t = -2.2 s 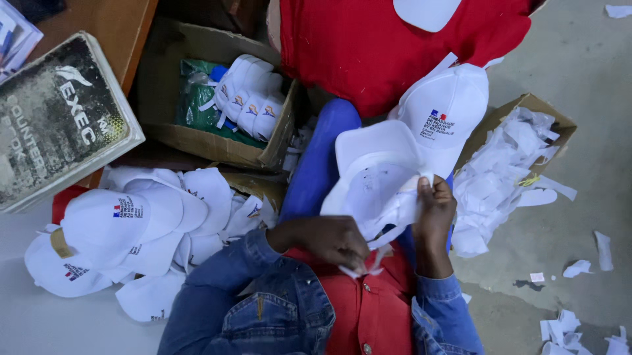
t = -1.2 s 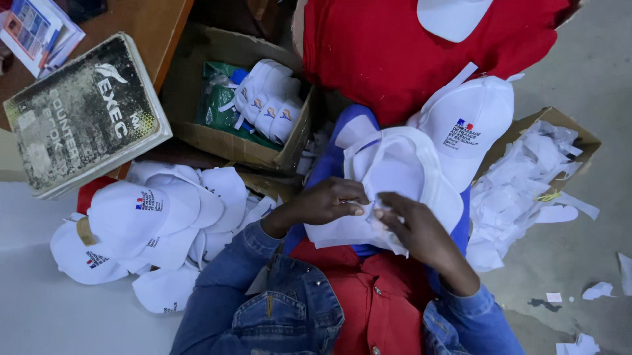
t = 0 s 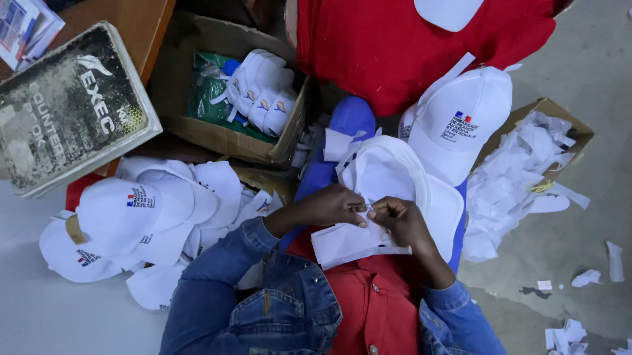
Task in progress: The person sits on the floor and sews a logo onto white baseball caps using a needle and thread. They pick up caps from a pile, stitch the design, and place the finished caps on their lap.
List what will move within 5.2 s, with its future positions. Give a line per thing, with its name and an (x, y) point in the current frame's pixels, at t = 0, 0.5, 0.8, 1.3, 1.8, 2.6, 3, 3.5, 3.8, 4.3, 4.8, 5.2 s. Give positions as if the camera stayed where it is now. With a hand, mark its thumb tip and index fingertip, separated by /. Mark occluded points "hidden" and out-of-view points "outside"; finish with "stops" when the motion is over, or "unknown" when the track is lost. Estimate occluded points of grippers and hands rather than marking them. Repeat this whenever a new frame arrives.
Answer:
white baseball cap with embroidered logos: (395, 192) (400, 191) (407, 191) (411, 183) (432, 176) (426, 178) (421, 182) (412, 187) (421, 171) (365, 196) (389, 220) (154, 216)
small metal trimming tool: (365, 207) (367, 210) (369, 211) (365, 200) (361, 189) (374, 192) hidden hidden hidden hidden hidden hidden
left hand: (366, 221)/(358, 218) (373, 220)/(361, 227) (377, 227)/(367, 218) (369, 220)/(368, 225) (370, 192)/(368, 184) (383, 199)/(371, 201) (383, 203)/(373, 207) (381, 215)/(370, 216) (343, 186)/(341, 190) (361, 213)/(356, 165) (360, 230)/(359, 201) (195, 176)/(182, 185)
right hand: (369, 215)/(367, 211) (376, 205)/(372, 211) (384, 199)/(381, 205) (396, 191)/(392, 195) (412, 179)/(405, 185) (397, 181)/(391, 187) (381, 191)/(382, 205) (376, 195)/(379, 209) (396, 182)/(393, 198) (399, 249)/(385, 200) (462, 189)/(417, 176) (417, 177)/(399, 170)

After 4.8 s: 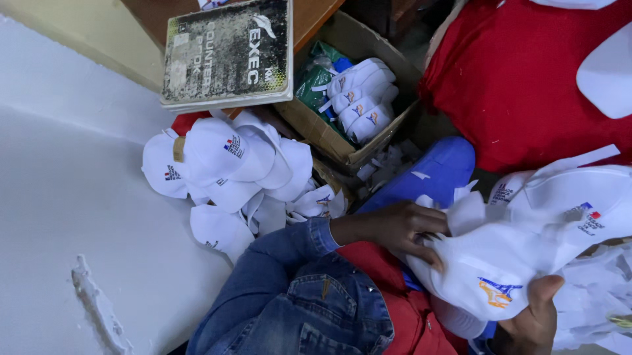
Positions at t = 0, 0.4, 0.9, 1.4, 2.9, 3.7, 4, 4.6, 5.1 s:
white baseball cap with embroidered logos: (484, 271) (296, 170) (240, 162) (274, 172) (284, 170) stops
white baseball cap with embroidered logos: (583, 205) (583, 205) (583, 205) (584, 210) (500, 255) (528, 257) (530, 253) (532, 254) (524, 254)
left hand: (437, 266)/(447, 238) (296, 146)/(278, 149) (206, 136)/(207, 140) (300, 134)/(297, 133) (451, 207)/(456, 197) (507, 277)/(533, 252) (503, 278)/(523, 254) (513, 278)/(528, 262) (504, 279)/(518, 268)
right hand: (556, 276)/(506, 241) (513, 242)/(491, 226) (507, 246)/(490, 231) (554, 265)/(582, 263) (515, 272)/(535, 249) (548, 289)/(522, 278) (545, 286)/(522, 293) (539, 288)/(516, 278) (532, 287)/(515, 278)

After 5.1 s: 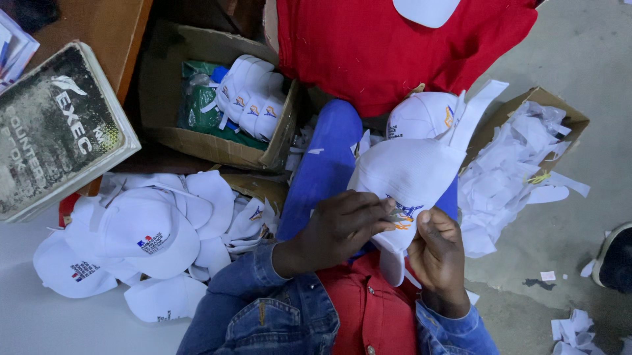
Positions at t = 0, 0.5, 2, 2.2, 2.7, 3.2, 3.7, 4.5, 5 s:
white baseball cap with embroidered logos: (405, 189) (403, 191) (396, 188) (399, 188) (405, 191) (404, 191) (392, 194) (400, 181) (400, 179)
small metal trimming tool: (393, 214) (390, 212) (390, 218) (384, 214) (392, 210) (360, 187) (370, 194) (386, 205) (386, 209)
left hand: (390, 225)/(394, 211) (385, 221)/(392, 204) (389, 228)/(394, 206) (385, 222)/(387, 206) (378, 221)/(392, 205) (368, 200)/(369, 175) (344, 194)/(361, 167) (378, 215)/(391, 199) (380, 217)/(387, 193)
right hand: (422, 215)/(408, 214) (419, 216)/(404, 219) (419, 215)/(400, 206) (420, 215)/(401, 202) (419, 221)/(405, 205) (425, 214)/(412, 194) (425, 204)/(410, 190) (419, 204)/(408, 196) (420, 210)/(413, 191)

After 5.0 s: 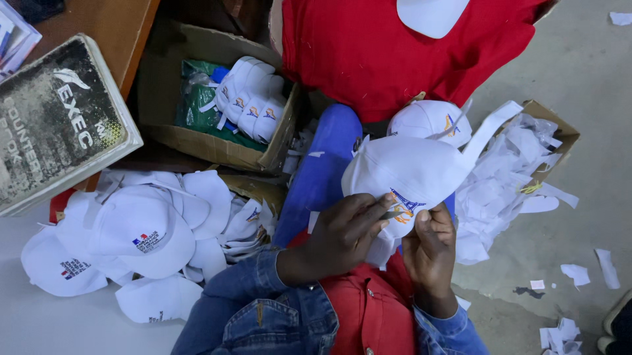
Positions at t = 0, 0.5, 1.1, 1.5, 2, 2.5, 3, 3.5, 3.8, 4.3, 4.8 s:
white baseball cap with embroidered logos: (403, 183) (405, 185) (408, 182) (407, 181) (407, 180) (410, 178) (385, 181) (384, 195) (387, 189) (397, 180) (394, 180)
small metal trimming tool: (389, 213) (393, 214) (396, 211) (394, 206) (392, 203) (392, 201) (358, 191) (338, 184) (334, 185) (355, 193) (360, 193)
left hand: (382, 220)/(390, 197) (384, 220)/(395, 198) (381, 219)/(398, 202) (371, 214)/(393, 198) (374, 213)/(392, 198) (375, 214)/(391, 197) (360, 228)/(374, 220) (342, 199)/(342, 177) (348, 186)/(345, 188) (365, 194)/(363, 176) (366, 194)/(362, 195)
right hand: (422, 215)/(415, 196) (423, 214)/(418, 195) (421, 217)/(418, 193) (420, 216)/(417, 191) (417, 215)/(417, 188) (418, 214)/(418, 186) (370, 215)/(363, 213) (358, 219)/(359, 209) (341, 219)/(360, 194) (394, 190)/(394, 194) (369, 199)/(376, 200)

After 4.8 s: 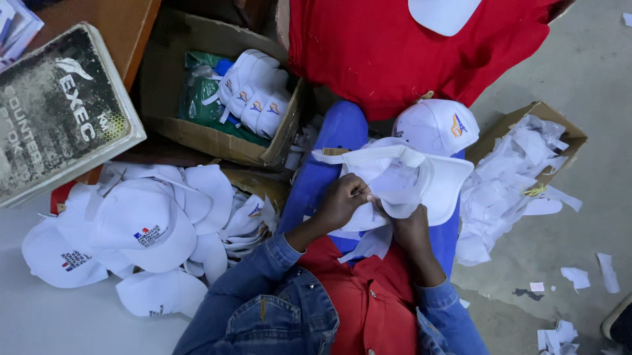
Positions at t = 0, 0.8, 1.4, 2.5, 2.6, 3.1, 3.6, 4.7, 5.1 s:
white baseball cap with embroidered logos: (400, 182) (398, 182) (397, 179) (388, 180) (385, 177) (385, 176) (386, 177) (397, 171) (393, 177)
left hand: (371, 195)/(367, 196) (361, 196)/(365, 195) (326, 250)/(332, 252) (360, 191)/(349, 203) (362, 192)/(343, 210) (363, 196)/(353, 199) (366, 199)/(362, 198) (366, 246)/(356, 246) (364, 212)/(369, 211)
right hand: (374, 201)/(381, 202) (377, 200)/(378, 198) (383, 193)/(380, 190) (364, 190)/(365, 196) (362, 190)/(363, 195) (369, 189)/(368, 200) (368, 189)/(368, 197) (389, 177)/(386, 189) (388, 180)/(376, 187)

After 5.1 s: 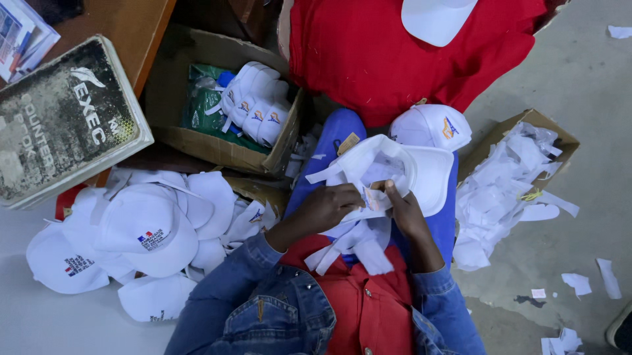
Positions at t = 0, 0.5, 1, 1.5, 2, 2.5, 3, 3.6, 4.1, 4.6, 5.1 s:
white baseball cap with embroidered logos: (388, 177) (387, 174) (387, 176) (389, 182) (389, 196) (391, 197) (390, 195) (387, 194) (385, 199) (388, 197) (393, 199)
left hand: (361, 210)/(365, 210) (389, 181)/(380, 193) (393, 194)/(407, 178) (390, 200)/(399, 199) (407, 211)/(410, 209) (376, 152)/(374, 151) (396, 205)/(411, 196) (393, 215)/(385, 215) (403, 220)/(399, 208) (341, 180)/(342, 176) (368, 207)/(374, 198)
right hand: (384, 181)/(372, 188) (413, 201)/(437, 199) (402, 204)/(403, 198) (409, 214)/(402, 201) (399, 220)/(399, 205) (397, 222)/(399, 213) (404, 217)/(398, 219) (399, 215)/(396, 212) (425, 199)/(415, 204) (426, 197)/(418, 200) (446, 189)/(444, 177)

